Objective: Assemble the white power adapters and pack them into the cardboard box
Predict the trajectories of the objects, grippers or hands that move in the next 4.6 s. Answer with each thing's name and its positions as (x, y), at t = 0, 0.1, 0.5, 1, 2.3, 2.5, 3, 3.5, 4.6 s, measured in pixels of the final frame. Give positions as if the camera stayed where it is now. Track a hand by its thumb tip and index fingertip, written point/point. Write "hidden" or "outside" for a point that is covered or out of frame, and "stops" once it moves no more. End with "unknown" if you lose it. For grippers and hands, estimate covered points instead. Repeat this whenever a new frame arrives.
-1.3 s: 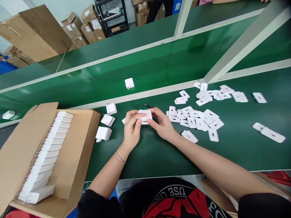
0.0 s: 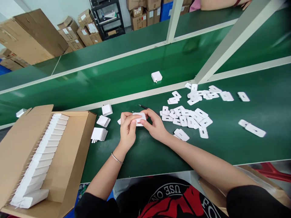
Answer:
white power adapter: (139, 119) (141, 117) (140, 115) (109, 126) (39, 196) (39, 194) (40, 191) (42, 188) (42, 188)
white power adapter: hidden hidden hidden hidden (70, 103) (70, 103) (70, 103) (91, 95) (125, 119)
black tweezers: (143, 107) (143, 107) (143, 107) (143, 107) (143, 107) (143, 107) (143, 107) (143, 107) (138, 119)
left hand: (135, 120)/(141, 117) (135, 119)/(142, 116) (131, 117)/(134, 107) (118, 132)/(105, 122) (41, 191)/(39, 185) (41, 187)/(35, 182) (77, 124)/(73, 116) (98, 99)/(89, 92) (130, 123)/(117, 114)
right hand: (139, 120)/(140, 118) (138, 122)/(141, 115) (140, 120)/(140, 110) (134, 137)/(131, 121) (144, 121)/(144, 114) (153, 111)/(160, 100) (158, 111)/(153, 103) (154, 114)/(154, 111) (146, 116)/(149, 106)

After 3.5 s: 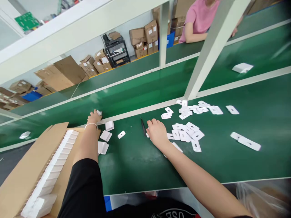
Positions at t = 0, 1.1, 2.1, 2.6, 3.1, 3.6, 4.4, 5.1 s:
white power adapter: (98, 113) (123, 133) (122, 138) (129, 137) (129, 138) (129, 140) (131, 137) (132, 138)
white slotted cover plate: hidden (147, 127) (141, 128) (132, 133) (128, 137) (126, 140) (128, 140) (130, 140)
black tweezers: (143, 126) (135, 133) (128, 134) stops
left hand: (103, 116)/(97, 111) (126, 137)/(115, 128) (126, 142)/(118, 135) (130, 142)/(128, 133) (129, 140)/(129, 133) (124, 141)/(127, 136) (124, 137)/(130, 133) (126, 137)/(133, 134)
right hand: (149, 129)/(149, 126) (142, 131)/(145, 121) (142, 129)/(142, 127) (133, 131)/(132, 133) (128, 138)/(132, 136) (125, 142)/(127, 138) (128, 141)/(131, 136) (132, 135)/(131, 135)

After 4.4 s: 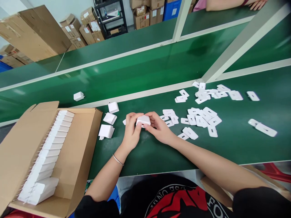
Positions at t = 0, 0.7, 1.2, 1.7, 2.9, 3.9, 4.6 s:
white power adapter: (79, 96) (79, 96) (79, 96) (79, 96) (79, 96) (79, 96) (158, 86)
white slotted cover plate: (143, 124) (144, 124) (143, 124) (145, 123) (152, 128) hidden hidden
left hand: (139, 121)/(144, 116) (140, 121)/(147, 117) (138, 119)/(145, 118) (138, 123)/(146, 115) (147, 124)/(147, 125) (144, 124)/(146, 125) (145, 121)/(145, 123)
right hand: (143, 125)/(143, 120) (147, 119)/(143, 118) (146, 119)/(143, 119) (149, 117)/(143, 120) (151, 126)/(149, 131) (199, 34)/(189, 33) (159, 89)/(155, 83)

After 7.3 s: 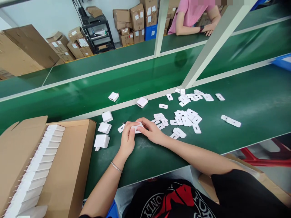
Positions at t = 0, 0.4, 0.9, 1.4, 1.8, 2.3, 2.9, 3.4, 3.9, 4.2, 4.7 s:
white power adapter: (137, 127) (138, 124) (146, 131) (146, 131) (146, 131) (146, 131) (146, 131) (146, 131) (146, 131) hidden hidden
white power adapter: (142, 102) (142, 102) (141, 104) (139, 113) (132, 126) (133, 130) (131, 127) (136, 128) (134, 130) (135, 129) (137, 128)
white slotted cover plate: (163, 106) (163, 106) (163, 106) (163, 106) (163, 106) (162, 106) (160, 106) (138, 127) (134, 130) (135, 132) (138, 133)
left hand: (134, 127)/(140, 126) (136, 126)/(138, 121) (144, 135)/(144, 129) (138, 128)/(132, 120) (139, 127)/(132, 121) (141, 132)/(132, 126) (138, 129)/(131, 124) (132, 131)/(135, 126) (129, 131)/(133, 127) (133, 134)/(136, 126) (133, 132)/(138, 125)
right hand: (137, 128)/(135, 125) (138, 128)/(136, 123) (140, 116)/(141, 112) (140, 116)/(141, 111) (145, 112)/(143, 113) (157, 105)/(156, 106) (159, 107)/(159, 105) (136, 131)/(135, 126) (138, 131)/(134, 120) (137, 130)/(135, 124) (137, 132)/(135, 124)

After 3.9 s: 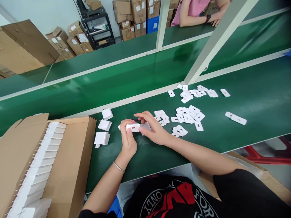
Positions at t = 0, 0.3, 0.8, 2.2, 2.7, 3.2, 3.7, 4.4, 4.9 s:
white power adapter: (133, 128) (135, 127) (136, 126) (137, 126) (136, 127) (136, 128) (136, 126) (145, 127) (142, 126)
white slotted cover plate: (133, 128) (135, 130) (137, 131) (138, 130) (136, 128) (137, 133) (137, 130) hidden hidden
left hand: (128, 128)/(133, 124) (132, 132)/(135, 123) (132, 130)/(138, 122) (134, 129)/(140, 123) (126, 128)/(139, 122) (135, 132)/(140, 124) (136, 130)/(140, 123) (146, 135)/(143, 126) (144, 133)/(140, 123)
right hand: (137, 128)/(133, 118) (136, 128)/(134, 122) (136, 130)/(135, 122) (137, 128)/(135, 122) (136, 127)/(136, 123) (137, 130)/(135, 123) (136, 131)/(137, 125) (149, 135)/(143, 125) (144, 133)/(137, 125)

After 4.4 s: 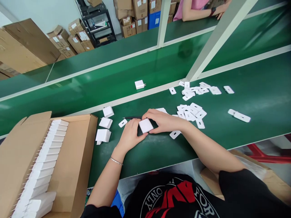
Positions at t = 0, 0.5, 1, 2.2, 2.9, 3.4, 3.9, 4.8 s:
white power adapter: (146, 128) (144, 127) (132, 121) hidden (49, 193) stops
white power adapter: (145, 125) (142, 124) (125, 120) (50, 176) (51, 183) stops
black tweezers: (132, 118) (132, 118) (132, 118) (132, 118) (126, 127) (133, 117) stops
left hand: (146, 132)/(143, 123) (144, 131)/(140, 120) (133, 125)/(122, 115) (54, 178)/(44, 174) (95, 158)/(96, 150) (136, 137)/(130, 128) (137, 132)/(134, 124) (133, 121)/(131, 112)
right hand: (149, 132)/(143, 123) (145, 130)/(138, 122) (142, 123)/(135, 108) (144, 119)/(141, 114) (137, 135)/(130, 129) (141, 126)/(136, 123) (141, 125)/(137, 120) (148, 116)/(142, 115)

